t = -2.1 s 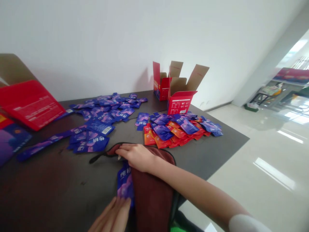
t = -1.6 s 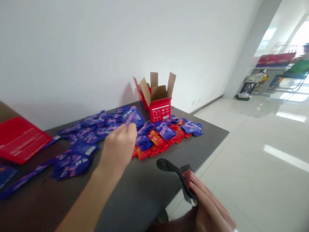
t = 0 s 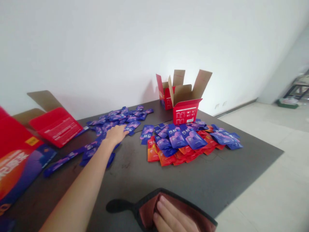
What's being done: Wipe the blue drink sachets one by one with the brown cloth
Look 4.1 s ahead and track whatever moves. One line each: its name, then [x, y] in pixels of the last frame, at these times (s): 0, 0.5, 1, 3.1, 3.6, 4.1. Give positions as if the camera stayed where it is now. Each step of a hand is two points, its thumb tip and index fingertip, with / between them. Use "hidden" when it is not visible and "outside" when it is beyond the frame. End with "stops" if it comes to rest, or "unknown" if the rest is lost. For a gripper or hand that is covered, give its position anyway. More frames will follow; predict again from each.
brown cloth with black trim: hidden hidden [182, 205] [147, 217] outside [152, 221]
blue drink sachet: [129, 129] [136, 125] [130, 157] hidden [131, 197] [125, 205]
left hand: [128, 133]/[125, 129] [137, 130]/[135, 127] [116, 161]/[125, 154] unknown

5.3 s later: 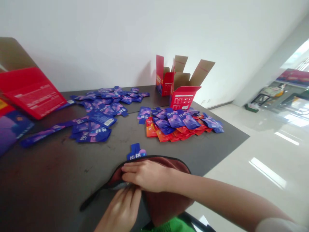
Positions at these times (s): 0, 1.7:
brown cloth with black trim: [159, 186] [235, 183]
blue drink sachet: [137, 161] [174, 96]
left hand: [123, 202]/[138, 187] [174, 104]/[168, 107]
right hand: [129, 182]/[125, 181] [243, 188]/[244, 174]

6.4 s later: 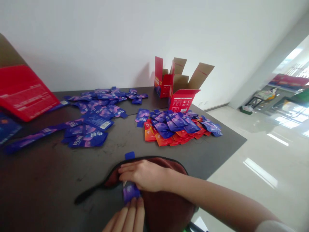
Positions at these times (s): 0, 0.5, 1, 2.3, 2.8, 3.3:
brown cloth with black trim: [162, 192] [158, 196] [153, 183] [162, 196] [153, 181] [235, 193]
blue drink sachet: hidden [131, 171] [128, 175] hidden hidden [168, 96]
right hand: [129, 182]/[119, 181] [130, 195]/[117, 194] [126, 151]/[113, 154] [133, 194]/[123, 196] [130, 144]/[117, 142] [246, 192]/[241, 177]

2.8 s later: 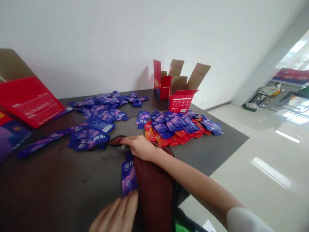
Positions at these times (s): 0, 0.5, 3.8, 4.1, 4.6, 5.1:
brown cloth with black trim: [154, 180] [233, 190] [188, 179] [186, 194] [163, 201] [152, 192]
blue drink sachet: hidden hidden [104, 140] [125, 186] [126, 200] hidden
right hand: [131, 145]/[118, 144] [244, 189]/[238, 174] [180, 180]/[164, 173] [178, 171]/[162, 164] [135, 190]/[119, 189] [121, 169]/[113, 170]

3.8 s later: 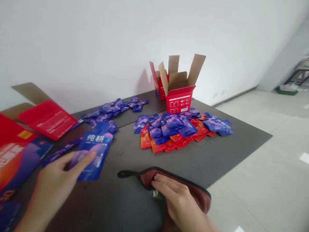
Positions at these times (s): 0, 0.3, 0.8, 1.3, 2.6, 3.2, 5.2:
brown cloth with black trim: [176, 192] [167, 212] [143, 217] [143, 203] [129, 216] [126, 211] [181, 203]
blue drink sachet: [93, 152] [117, 195] [115, 210] hidden [116, 187] [111, 198] [131, 115]
left hand: [94, 153]/[87, 156] [110, 200]/[104, 194] outside/[112, 227] unknown
right hand: [169, 193]/[150, 184] [162, 184]/[144, 177] [117, 203]/[101, 202] [114, 178]/[107, 178] [105, 218]/[101, 209] [106, 169]/[103, 171] [194, 215]/[180, 206]

